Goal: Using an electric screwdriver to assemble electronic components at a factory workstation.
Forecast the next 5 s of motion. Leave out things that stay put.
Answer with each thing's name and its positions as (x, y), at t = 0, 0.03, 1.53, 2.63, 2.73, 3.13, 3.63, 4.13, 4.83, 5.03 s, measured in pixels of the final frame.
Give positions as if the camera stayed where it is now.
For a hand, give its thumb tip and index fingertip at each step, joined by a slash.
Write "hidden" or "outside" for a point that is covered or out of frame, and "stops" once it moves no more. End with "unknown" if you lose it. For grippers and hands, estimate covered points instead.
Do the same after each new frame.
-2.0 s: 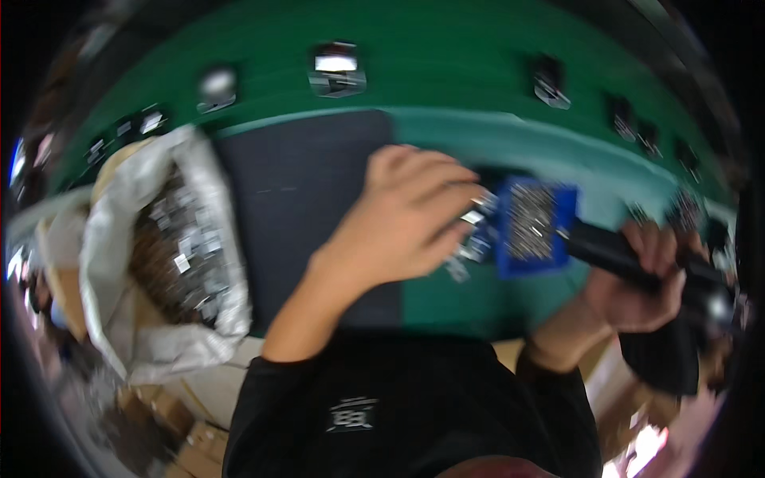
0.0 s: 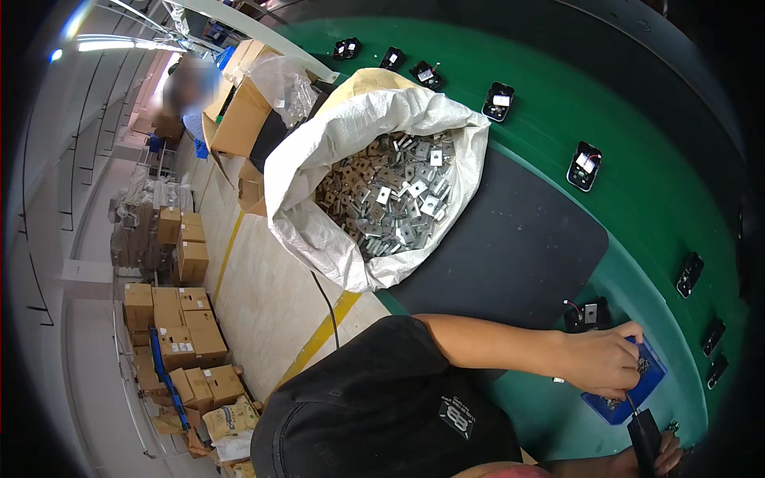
black electric screwdriver: (646, 442) (645, 444) (654, 383) (646, 356) (647, 357) (661, 424) (667, 422) (662, 431) (656, 448) (656, 451)
black plastic housing with red wire: (586, 314) (586, 314) (583, 316) (587, 312) (590, 314) (602, 283) (632, 194) stops
small square metal plate: (591, 313) (591, 313) (588, 314) (593, 313) (596, 314) (605, 278) (632, 193) stops
small square metal plate: hidden hidden (547, 345) (547, 345) (547, 345) (547, 345) (547, 345) (549, 343) (587, 311) (636, 269)
left hand: (615, 403)/(615, 386) (614, 403)/(614, 387) (561, 331)/(603, 296) (566, 335)/(608, 302) (566, 336)/(609, 302) (581, 303)/(617, 260) (612, 203)/(629, 161) (536, 350)/(543, 331) (578, 309)/(582, 302) (627, 271)/(627, 260)

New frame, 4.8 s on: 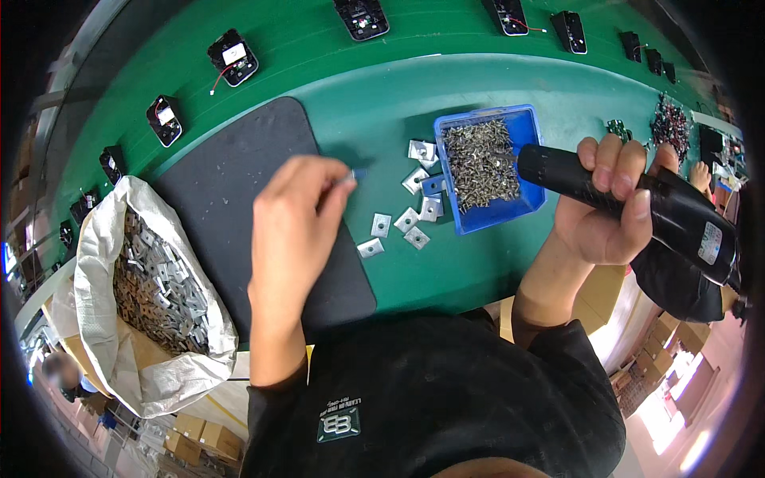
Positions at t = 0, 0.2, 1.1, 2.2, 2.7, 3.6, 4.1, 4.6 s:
black electric screwdriver: (628, 201) (633, 205) (637, 193) (647, 252) (644, 280) (642, 264) (610, 237) (444, 176)
black plastic housing with red wire: (361, 17) (361, 17) (342, 64) (358, 176) stops
small square metal plate: (353, 177) (350, 80) (348, 58) (358, 170) (358, 170) (358, 170) (358, 170) hidden
left hand: (346, 185)/(340, 176) (345, 93)/(333, 85) (335, 63)/(334, 45) (501, 215)/(513, 185) (502, 227)/(506, 200) (509, 224)/(510, 195) (269, 169)/(289, 151) (368, 221)/(352, 143)
right hand: (639, 205)/(669, 138) (638, 207)/(671, 141) (653, 209)/(669, 134) (675, 323)/(711, 254) (679, 363)/(717, 296) (670, 340)/(711, 280) (657, 308)/(695, 227) (482, 241)/(516, 65)

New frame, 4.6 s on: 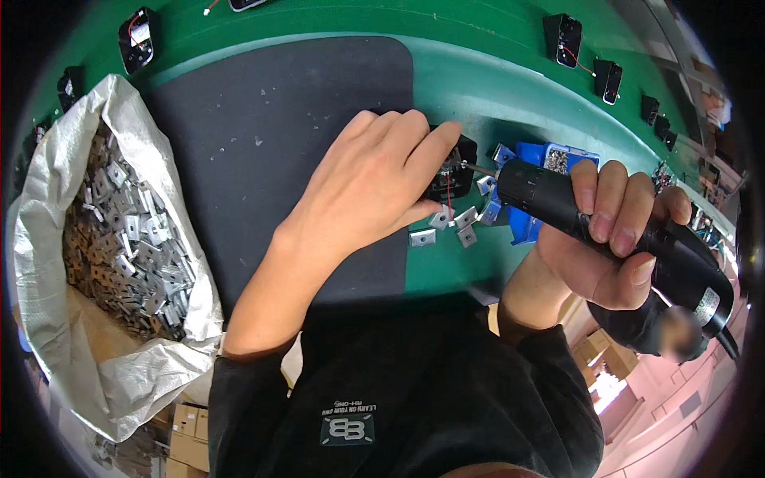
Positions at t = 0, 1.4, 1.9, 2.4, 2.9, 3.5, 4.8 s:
black electric screwdriver: (616, 229) (597, 254) (644, 286) (641, 255) (645, 262) (653, 269) (641, 279)
black plastic housing with red wire: (449, 167) (462, 163) (466, 38) outside stops
black plastic housing with red wire: (562, 39) (562, 39) (562, 39) (562, 39) (562, 39) (562, 39) (444, 112)
small square metal plate: hidden (456, 153) (466, 109) (475, 53) outside stops
small square metal plate: (503, 155) (503, 155) (503, 155) (503, 155) (498, 149) (534, 25) (456, 116)
left hand: (432, 208)/(458, 124) (449, 196)/(454, 129) (482, 63)/outside (491, 157)/(513, 122) (476, 157)/(484, 142) (523, 36)/(504, 20) (446, 128)/(445, 78)
right hand: (638, 289)/(693, 207) (612, 323)/(681, 255) (657, 312)/(684, 280) (654, 271)/(682, 236) (654, 276)/(683, 239) (653, 287)/(677, 254) (650, 308)/(674, 266)

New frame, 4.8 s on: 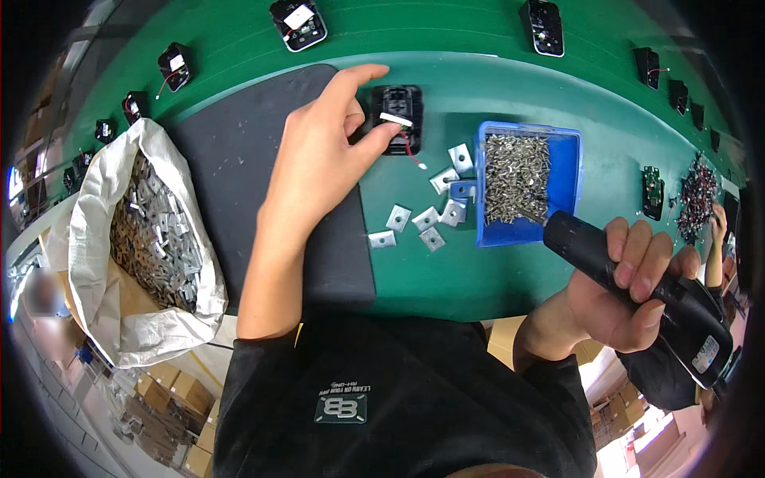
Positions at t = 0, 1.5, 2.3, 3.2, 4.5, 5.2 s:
black electric screwdriver: (639, 284) (614, 327) (574, 356) (572, 368) (523, 192) (469, 141)
black plastic housing with red wire: (396, 119) (394, 127) (394, 127) (394, 127) (409, 148) (410, 148)
small square metal plate: (396, 119) (392, 120) (392, 120) (392, 120) (412, 135) hidden
left hand: (388, 134)/(377, 87) (397, 237)/(432, 202) (443, 300)/(463, 247) (439, 289)/(450, 276) (391, 173)/(415, 103) (398, 178)/(418, 105)
right hand: (649, 327)/(692, 262) (625, 416)/(683, 373) (580, 454)/(643, 419) (589, 465)/(649, 429) (558, 309)/(647, 207) (481, 214)/(549, 129)

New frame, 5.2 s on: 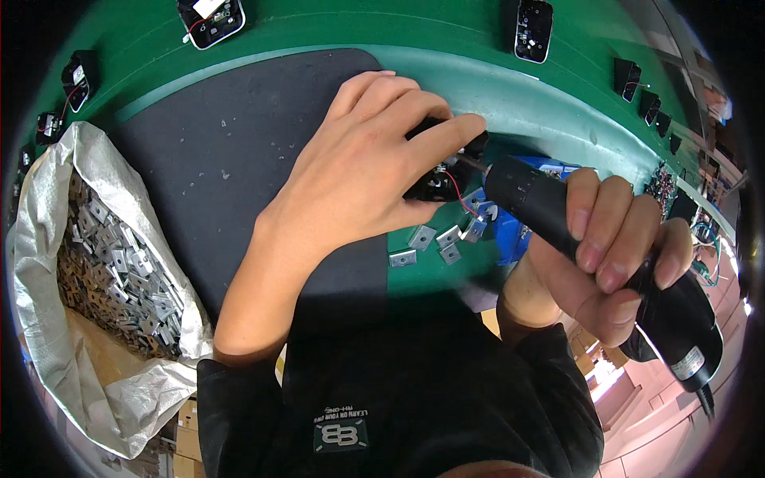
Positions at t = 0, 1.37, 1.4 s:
black plastic housing with red wire: (446, 164) (468, 170) (471, 171)
right hand: (615, 324)/(667, 285) (592, 339)/(660, 313) (593, 338)/(664, 310)

